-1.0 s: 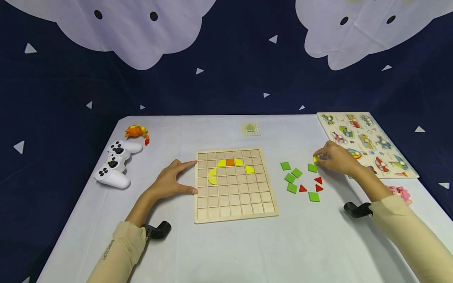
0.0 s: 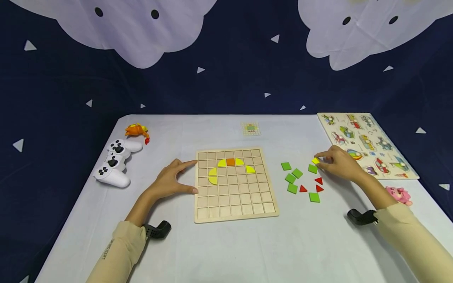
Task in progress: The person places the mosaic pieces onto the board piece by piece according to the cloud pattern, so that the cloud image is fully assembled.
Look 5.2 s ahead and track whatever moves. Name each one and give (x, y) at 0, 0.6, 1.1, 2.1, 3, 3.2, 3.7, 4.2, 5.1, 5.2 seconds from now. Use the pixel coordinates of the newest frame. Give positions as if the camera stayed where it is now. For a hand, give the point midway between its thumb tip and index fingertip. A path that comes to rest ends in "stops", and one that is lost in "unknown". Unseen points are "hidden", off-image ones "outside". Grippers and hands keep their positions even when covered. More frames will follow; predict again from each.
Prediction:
yellow quarter-circle tile: (316, 161) (317, 163) (316, 162) (318, 162) (316, 160) (309, 159) (277, 167) (256, 174) (250, 175) (251, 175)
right hand: (318, 161) (321, 164) (319, 164) (320, 167) (318, 164) (311, 163) (280, 170) (258, 178) (252, 179) (252, 179)

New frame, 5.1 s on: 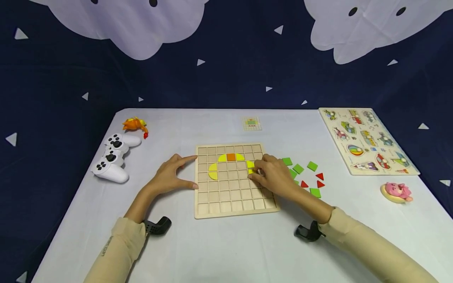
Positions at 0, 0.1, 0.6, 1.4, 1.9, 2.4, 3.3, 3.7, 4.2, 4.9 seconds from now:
green square tile: (287, 161) (287, 161) (287, 161) (287, 161) (287, 161) (284, 160) (247, 162) (234, 165) (224, 166) (222, 167)
right hand: (253, 175) (253, 175) (269, 165) (290, 162) (289, 163) (286, 163) (249, 163) (235, 167) (227, 168) (226, 169)

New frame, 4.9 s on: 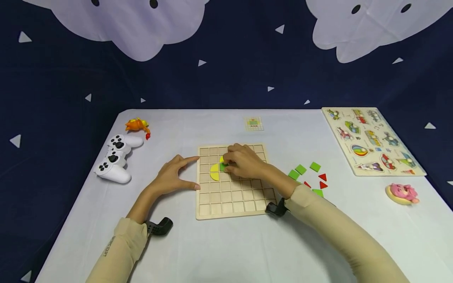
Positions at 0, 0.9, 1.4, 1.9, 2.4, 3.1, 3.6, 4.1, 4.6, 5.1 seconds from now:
green square tile: (294, 175) (293, 175) (293, 175) (292, 175) (284, 171) (255, 168) (241, 166) (234, 167) stops
right hand: (227, 170) (269, 167) (297, 177) (295, 178) (287, 175) (257, 170) (243, 168) (237, 169) stops

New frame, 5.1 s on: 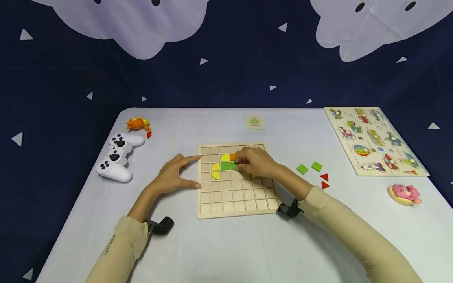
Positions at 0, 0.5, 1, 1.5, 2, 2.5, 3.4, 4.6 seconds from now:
green square tile: (302, 169) (302, 169) (302, 169) (302, 170) (301, 169) (284, 166) (254, 165) (245, 165)
right hand: (237, 168) (243, 165) (284, 164) (305, 171) (304, 172) (288, 168) (256, 167) (248, 167)

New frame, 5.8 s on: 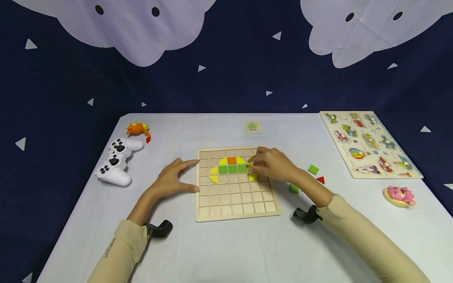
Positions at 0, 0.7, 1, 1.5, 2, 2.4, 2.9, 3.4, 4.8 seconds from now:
green square tile: (294, 189) (293, 188) (294, 188) (289, 186) (270, 181) (255, 182) (237, 181) (226, 179) (223, 178)
right hand: (250, 168) (291, 189) (297, 192) (292, 189) (272, 184) (256, 184) (239, 184) (228, 182) (270, 168)

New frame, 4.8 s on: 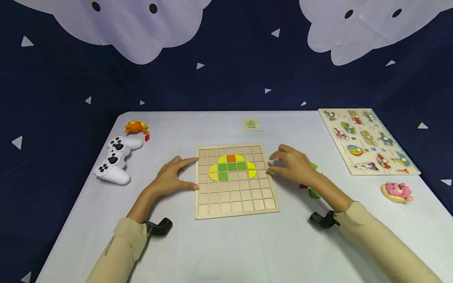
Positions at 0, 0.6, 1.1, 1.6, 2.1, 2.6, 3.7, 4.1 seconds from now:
green square tile: (314, 166) (312, 165) (311, 167) (299, 166) (277, 170) (258, 170) (233, 173) (231, 174)
right hand: (270, 166) (310, 166) (314, 169) (302, 169) (280, 172) (261, 174) (237, 177) (234, 178)

